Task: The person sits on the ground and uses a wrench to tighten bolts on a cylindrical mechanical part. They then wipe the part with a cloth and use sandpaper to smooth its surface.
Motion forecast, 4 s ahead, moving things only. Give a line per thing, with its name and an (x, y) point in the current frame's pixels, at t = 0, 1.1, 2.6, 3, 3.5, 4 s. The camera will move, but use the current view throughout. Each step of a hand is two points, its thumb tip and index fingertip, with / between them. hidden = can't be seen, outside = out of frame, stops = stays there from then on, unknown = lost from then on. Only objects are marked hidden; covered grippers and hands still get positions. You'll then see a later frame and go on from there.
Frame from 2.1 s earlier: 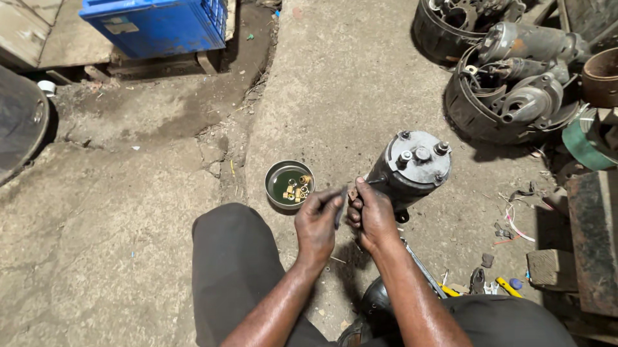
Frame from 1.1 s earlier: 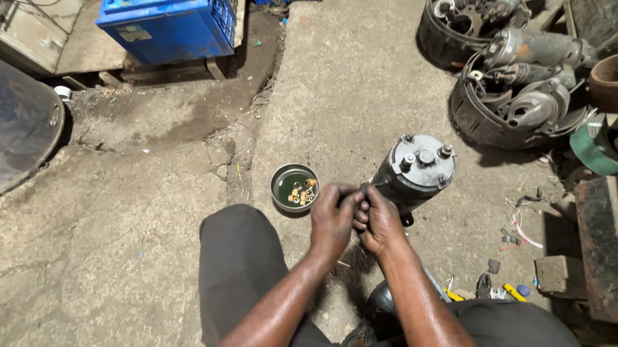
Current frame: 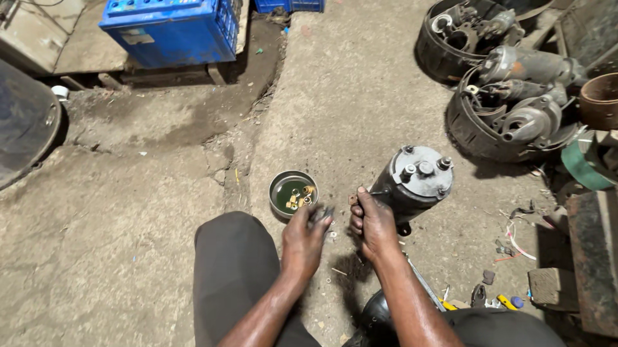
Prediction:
small dark piece of sandpaper: (324, 213) (339, 198) (348, 211) (339, 223) (331, 226) (313, 217)
short black connector strap with copper terminal: (354, 200) (352, 204) (360, 208) (355, 213) (351, 213) (359, 186)
left hand: (326, 224)/(320, 213) (343, 202)/(342, 193) (349, 208)/(349, 203) (334, 205)/(331, 205) (317, 206)/(339, 220) (313, 210)/(317, 206)
right hand: (362, 191)/(356, 206) (358, 194)/(353, 208) (370, 196)/(359, 210) (367, 194)/(357, 215) (356, 207)/(357, 216) (355, 191)/(361, 190)

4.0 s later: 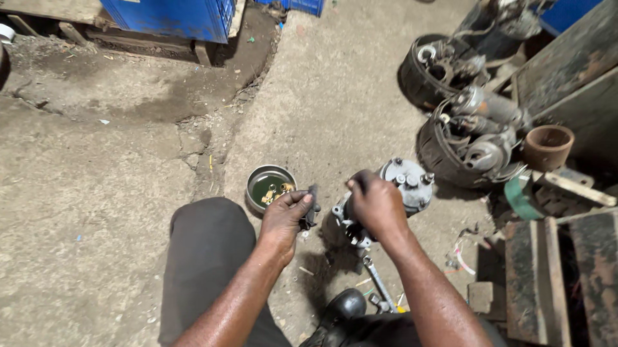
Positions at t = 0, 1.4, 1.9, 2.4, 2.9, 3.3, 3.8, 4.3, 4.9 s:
small dark piece of sandpaper: (310, 204) (357, 173) (333, 168) (344, 169) (340, 167) (364, 176) (345, 150) (319, 152) (355, 177)
short black connector strap with copper terminal: (356, 180) (363, 182) (360, 184) (352, 189) (355, 195) (364, 196) (354, 189) (353, 195) (360, 185)
left hand: (311, 197)/(313, 195) (353, 181)/(352, 178) (343, 169)/(342, 167) (346, 169)/(345, 166) (343, 167)/(342, 167) (363, 173)/(361, 171) (345, 154)/(342, 155) (325, 147)/(321, 148) (359, 179)/(356, 175)
right hand: (353, 185)/(357, 185) (366, 179)/(362, 182) (368, 175)/(361, 179) (361, 183)/(354, 181) (356, 196)/(349, 187) (357, 195)/(354, 185) (354, 196)/(353, 188) (353, 195)/(349, 185) (360, 187)/(357, 180)

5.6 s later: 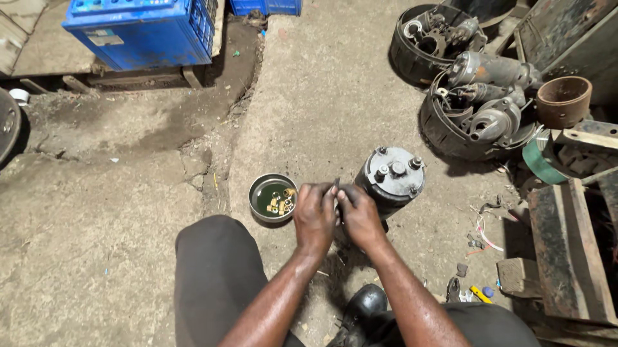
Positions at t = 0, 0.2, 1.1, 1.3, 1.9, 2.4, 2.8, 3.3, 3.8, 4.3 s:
small dark piece of sandpaper: (335, 186) (327, 180) (331, 181) (313, 168) (309, 164) (332, 199) (330, 178) (330, 178) (292, 175) (315, 185)
short black connector strap with copper terminal: (345, 192) (340, 187) (343, 189) (336, 192) (337, 194) (340, 195) (343, 194) (344, 192) (334, 199) (336, 192)
left hand: (333, 178)/(331, 175) (327, 175)/(325, 173) (328, 177)/(326, 173) (320, 174)/(318, 172) (314, 177)/(316, 175) (333, 192)/(331, 187) (331, 190)/(332, 186) (331, 186)/(331, 183) (302, 169)/(295, 164) (316, 173)/(315, 172)
right hand: (341, 188)/(338, 181) (343, 187)/(339, 185) (342, 199)/(338, 188) (338, 197)/(338, 188) (338, 198)/(342, 192) (341, 200)/(342, 192) (341, 200)/(345, 195) (341, 201)/(341, 195) (336, 197)/(341, 191) (336, 194)/(338, 187)

